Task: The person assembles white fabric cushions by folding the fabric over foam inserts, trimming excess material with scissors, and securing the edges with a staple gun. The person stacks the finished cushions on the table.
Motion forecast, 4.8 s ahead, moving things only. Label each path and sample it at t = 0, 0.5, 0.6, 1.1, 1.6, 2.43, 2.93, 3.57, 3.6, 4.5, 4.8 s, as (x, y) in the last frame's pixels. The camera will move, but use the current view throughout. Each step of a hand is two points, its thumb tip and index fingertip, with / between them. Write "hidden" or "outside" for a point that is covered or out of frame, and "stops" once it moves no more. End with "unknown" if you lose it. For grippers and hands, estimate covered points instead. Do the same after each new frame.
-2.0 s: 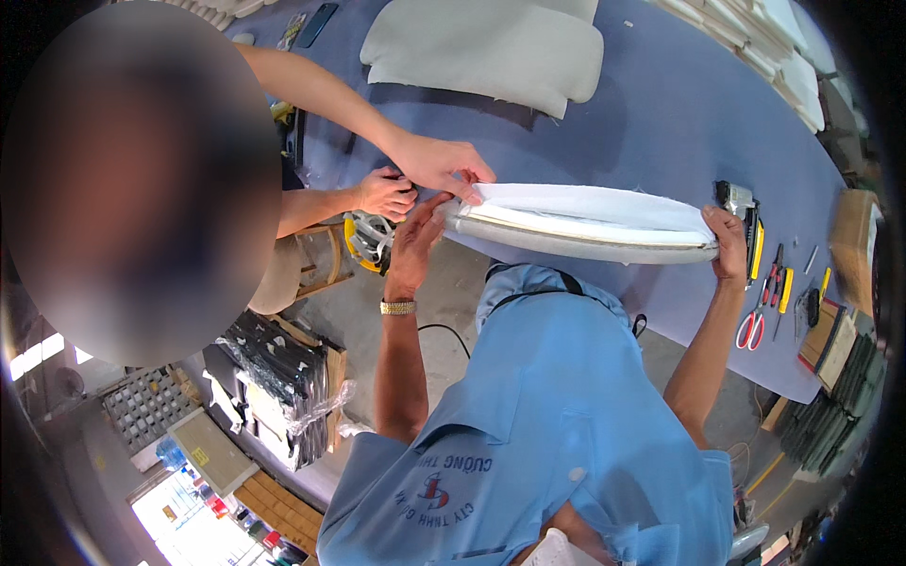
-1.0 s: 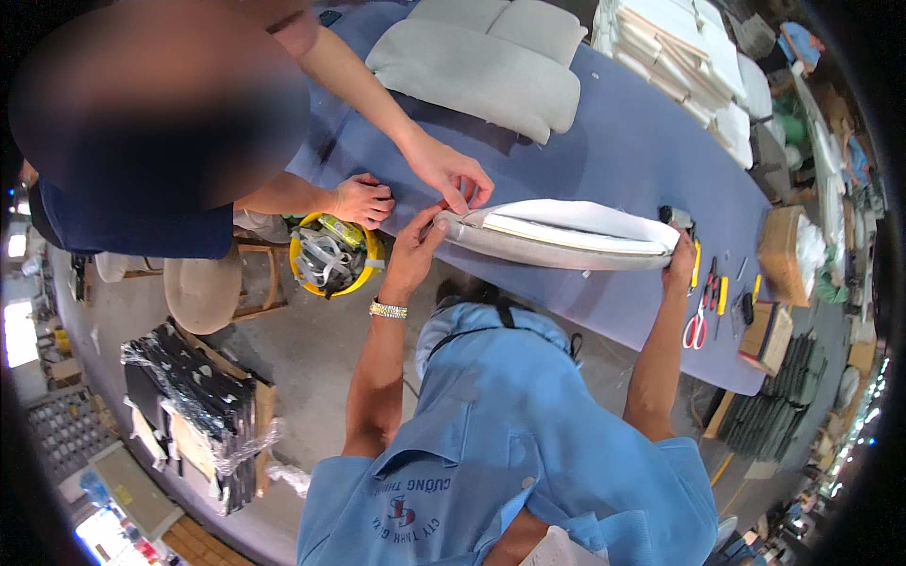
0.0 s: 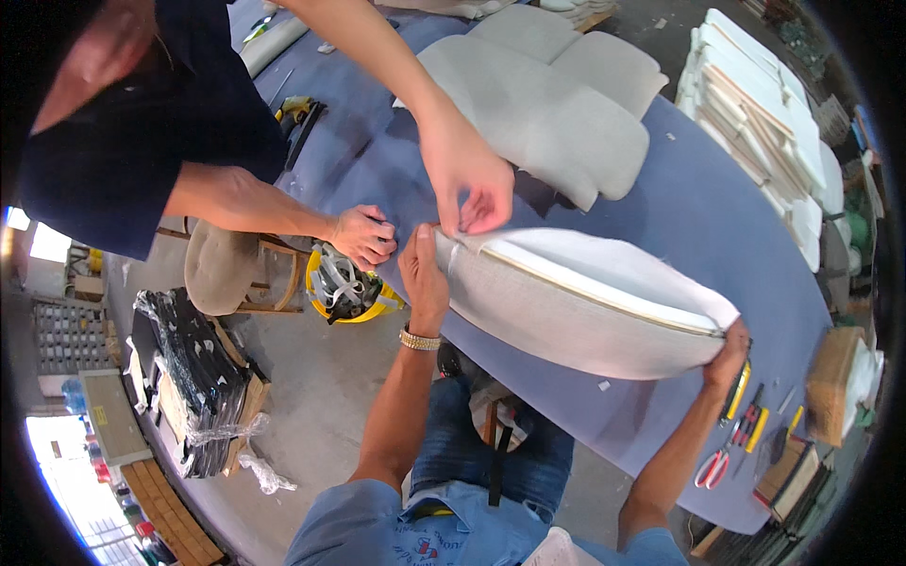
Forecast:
white fabric-covered cushion: (583, 303) (579, 289) (574, 304) (605, 336) (629, 391) (622, 343) (576, 269) (570, 347) (573, 347) (608, 369) (607, 375)
yellow utility knife: (738, 392) (738, 392) (738, 392) (738, 392) (738, 392) (738, 392) (738, 392) (758, 354) (765, 356) (617, 454) (615, 457)
left hand: (422, 229)/(445, 227) (402, 237)/(436, 221) (385, 259)/(425, 240) (425, 370)/(471, 351) (430, 381)/(469, 358) (486, 375)/(482, 353) (435, 299)/(416, 317) (504, 357)/(473, 354) (511, 356)/(479, 353) (513, 416)/(509, 403) (511, 417)/(505, 415)
right hand: (732, 319)/(720, 310) (763, 325)/(754, 305) (768, 336)/(757, 317) (767, 288)/(754, 273) (530, 406)/(518, 397) (489, 382)/(513, 343) (653, 381)/(655, 366) (767, 338)/(766, 343) (774, 345)/(775, 348) (644, 427)/(624, 420) (635, 432)/(614, 425)

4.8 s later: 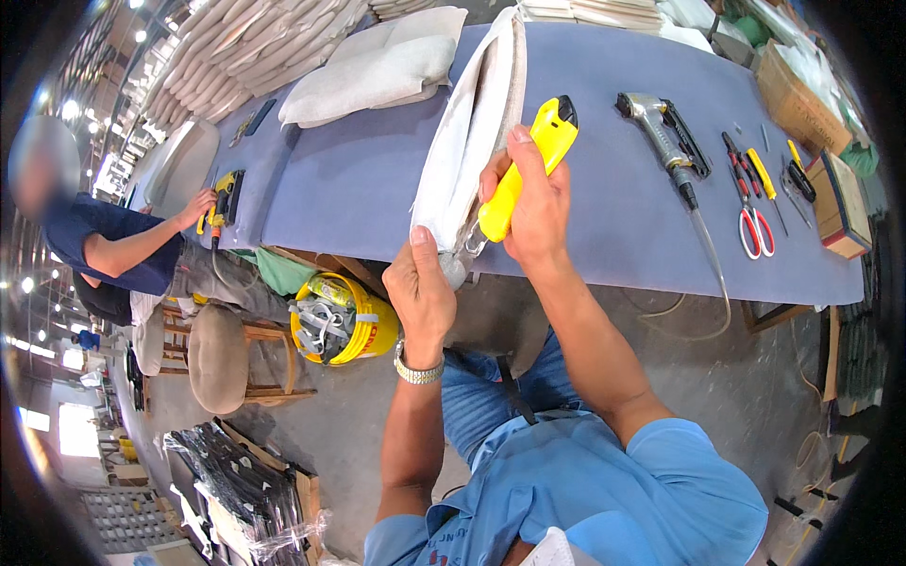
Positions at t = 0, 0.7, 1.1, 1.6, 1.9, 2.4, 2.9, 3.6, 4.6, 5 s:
white fabric-covered cushion: (473, 139) (498, 145) (496, 135) (492, 135) (478, 134) (437, 158) (462, 159) (482, 185) (474, 198) (450, 208)
yellow utility knife: (527, 170) (546, 187) (526, 186) (517, 185) (574, 152) (560, 186) stops
silver pneumatic staple gun: (664, 136) (664, 136) (664, 136) (664, 136) (664, 136) (654, 125) (681, 164) (541, 299) (526, 315) (522, 296)
left hand: (417, 228)/(437, 262) (449, 256)/(454, 232) (467, 275)/(442, 222) (468, 276)/(437, 223) (453, 261)/(420, 215) (404, 284)/(375, 247) (441, 298)/(406, 254) (474, 311)/(438, 263) (469, 312)/(438, 258) (478, 298)/(412, 242)
right hand: (516, 132)/(501, 152) (534, 150)/(518, 168) (500, 156)/(495, 178) (481, 167)/(486, 182) (554, 131)/(561, 149) (650, 147)/(661, 124) (676, 161)/(674, 154) (550, 330)/(523, 295) (530, 363)/(508, 335) (535, 327)/(522, 294)

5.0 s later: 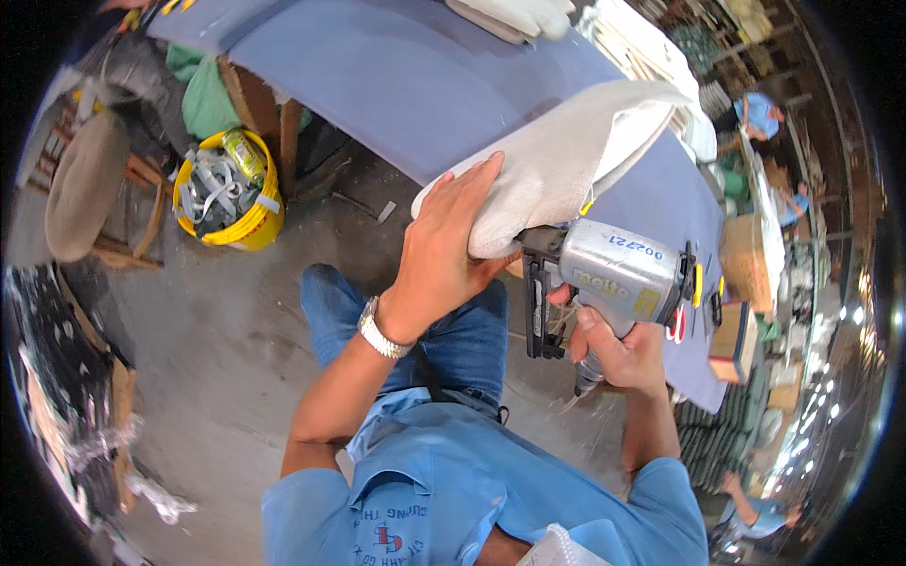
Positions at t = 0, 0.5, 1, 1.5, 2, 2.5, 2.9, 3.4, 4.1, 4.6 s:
white fabric-covered cushion: (556, 158) (573, 161) (576, 166) (577, 168) (589, 149) (586, 119) (601, 128) (585, 137) (587, 142) (582, 145)
yellow utility knife: (586, 207) (586, 207) (586, 207) (586, 207) (586, 207) (586, 207) (600, 192) (742, 249) (791, 312) (729, 277)
silver pneumatic staple gun: (602, 283) (608, 271) (594, 290) (589, 306) (619, 290) (655, 262) (659, 269) stops
left hand: (499, 252)/(500, 159) (503, 256)/(498, 171) (487, 255)/(500, 186) (479, 260)/(496, 197) (486, 228)/(484, 171) (521, 213)/(493, 158) (551, 200)/(547, 152) (540, 180)/(513, 181) (529, 202)/(536, 173) (521, 208)/(532, 178)
right hand: (577, 313)/(570, 276) (585, 300)/(572, 270) (565, 324)/(557, 281) (557, 342)/(553, 294) (577, 317)/(572, 284) (631, 226)/(643, 221) (563, 178)/(593, 168) (652, 203)/(650, 188) (687, 253)/(701, 216) (670, 200)/(637, 201)

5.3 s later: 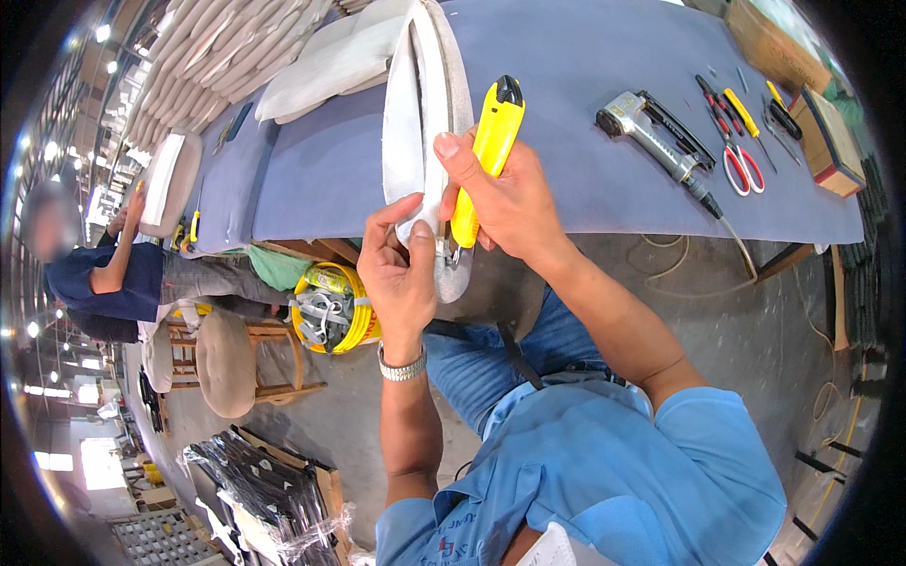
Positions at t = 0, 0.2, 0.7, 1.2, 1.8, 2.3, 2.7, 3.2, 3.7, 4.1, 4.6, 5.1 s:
white fabric-covered cushion: (425, 137) (428, 138) (431, 144) (433, 140) (441, 122) (439, 126) (445, 127) (441, 125) (428, 131) (437, 131) (437, 126) (448, 121)
yellow utility knife: (487, 163) (492, 165) (506, 161) (511, 152) (527, 146) (537, 153) (545, 150) (543, 141) (528, 161) (540, 156) stops
left hand: (422, 222)/(412, 198) (422, 227)/(412, 201) (426, 228)/(419, 202) (430, 230)/(428, 200) (445, 220)/(443, 185) (442, 226)/(430, 175) (447, 228)/(434, 178) (443, 227)/(426, 181) (430, 233)/(408, 188) (439, 232)/(424, 190) (438, 221)/(426, 182) (450, 224)/(435, 173)
right hand: (438, 140)/(448, 182) (443, 142)/(453, 175) (468, 155)/(466, 174) (468, 145)/(467, 162) (472, 134)/(470, 161) (478, 139)/(470, 167) (488, 141)/(485, 156) (484, 128)/(481, 151) (467, 151)/(461, 171) (478, 150)/(477, 166) (475, 134)/(473, 159) (480, 137)/(476, 153)

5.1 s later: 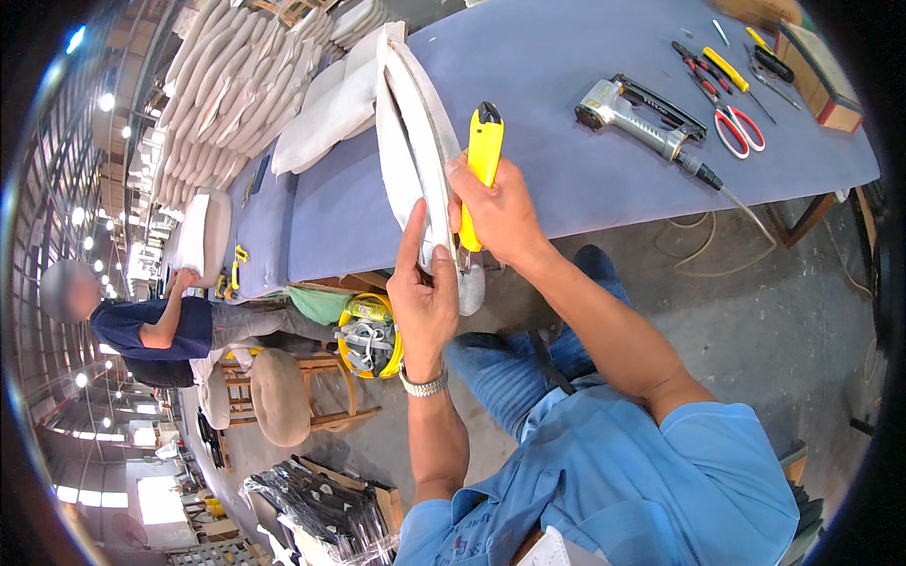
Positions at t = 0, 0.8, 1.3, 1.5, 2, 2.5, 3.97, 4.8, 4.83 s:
white fabric-covered cushion: (419, 158) (424, 162) (426, 160) (429, 159) (437, 139) (381, 175) (385, 197) (407, 160) (407, 163)
yellow utility knife: (480, 175) (480, 158) (489, 180) (498, 177) (491, 152) (686, 56) (671, 83) stops
left hand: (439, 251)/(418, 208) (443, 257)/(424, 215) (434, 257)/(415, 216) (438, 255)/(419, 214) (466, 265)/(414, 234) (353, 259)/(347, 244) (338, 251)/(320, 232) (367, 287)/(344, 261) (380, 279)/(355, 253)
right hand: (448, 168)/(449, 183) (451, 149)/(453, 167) (455, 170)/(456, 186) (467, 164)/(462, 181) (469, 129)/(463, 147) (674, 67)/(688, 43) (323, 235)/(325, 229) (642, 66)/(632, 55) (670, 74)/(656, 58)

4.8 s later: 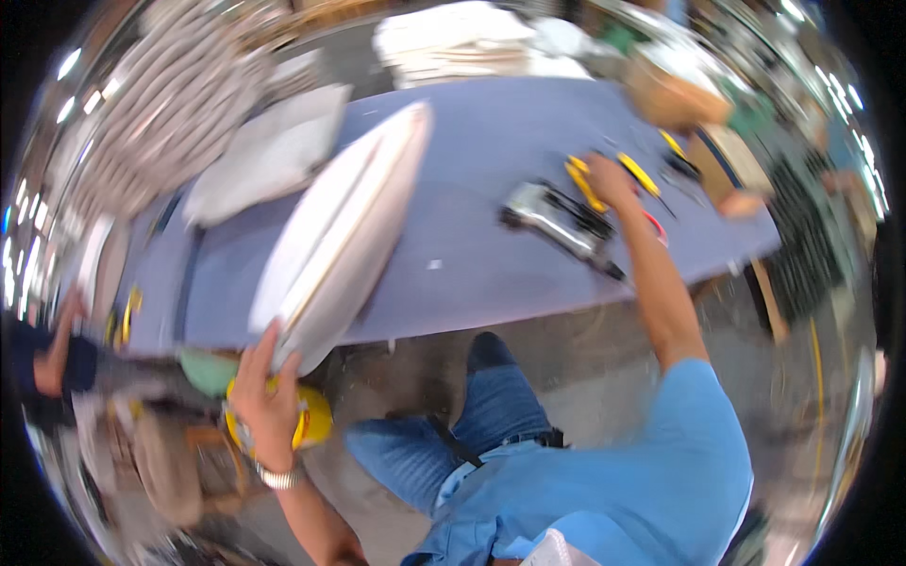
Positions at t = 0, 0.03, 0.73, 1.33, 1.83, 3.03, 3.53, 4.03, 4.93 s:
white fabric-covered cushion: (344, 231) (345, 233) (321, 250) (314, 251) (312, 246) (319, 245) (320, 241) (338, 232) (323, 244)
yellow utility knife: (586, 184) (586, 184) (583, 118) (339, 308) (328, 314) (333, 316) (349, 292) (617, 164) (571, 258)
left hand: (287, 361)/(267, 329) (302, 353)/(279, 322) (334, 354)/(297, 322) (332, 355)/(293, 324) (335, 354)/(295, 322) (337, 356)/(296, 334) (336, 357)/(272, 314) (284, 326)/(263, 288) (260, 305)/(243, 278)
right hand: (564, 164)/(556, 152) (587, 172)/(576, 156) (578, 120)/(577, 106) (381, 290)/(354, 283) (372, 291)/(335, 288) (364, 295)/(342, 294) (381, 278)/(352, 274) (603, 182)/(600, 162) (252, 285)/(247, 282)

